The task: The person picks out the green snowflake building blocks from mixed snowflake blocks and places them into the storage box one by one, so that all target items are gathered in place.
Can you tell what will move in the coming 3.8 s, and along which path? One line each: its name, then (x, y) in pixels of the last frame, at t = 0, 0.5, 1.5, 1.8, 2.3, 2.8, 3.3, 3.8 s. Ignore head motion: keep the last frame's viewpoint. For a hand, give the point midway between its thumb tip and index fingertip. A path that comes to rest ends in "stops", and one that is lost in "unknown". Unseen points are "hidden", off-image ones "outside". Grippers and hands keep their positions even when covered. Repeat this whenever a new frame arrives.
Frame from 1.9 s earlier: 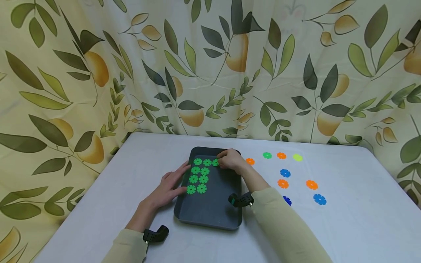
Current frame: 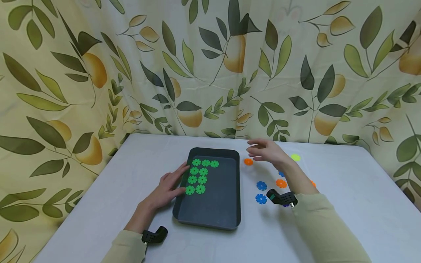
right hand: (254, 146) (267, 144) (273, 150) (272, 152) stops

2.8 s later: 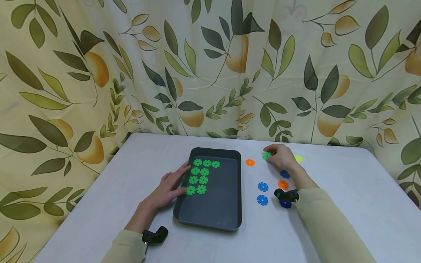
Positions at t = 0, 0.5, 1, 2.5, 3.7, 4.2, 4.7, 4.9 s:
green snowflake block: (266, 156) (266, 157) (266, 155) (222, 163) (214, 172) stops
right hand: (272, 155) (272, 157) (272, 154) (230, 160) (223, 168) (224, 166) (226, 165) (228, 163)

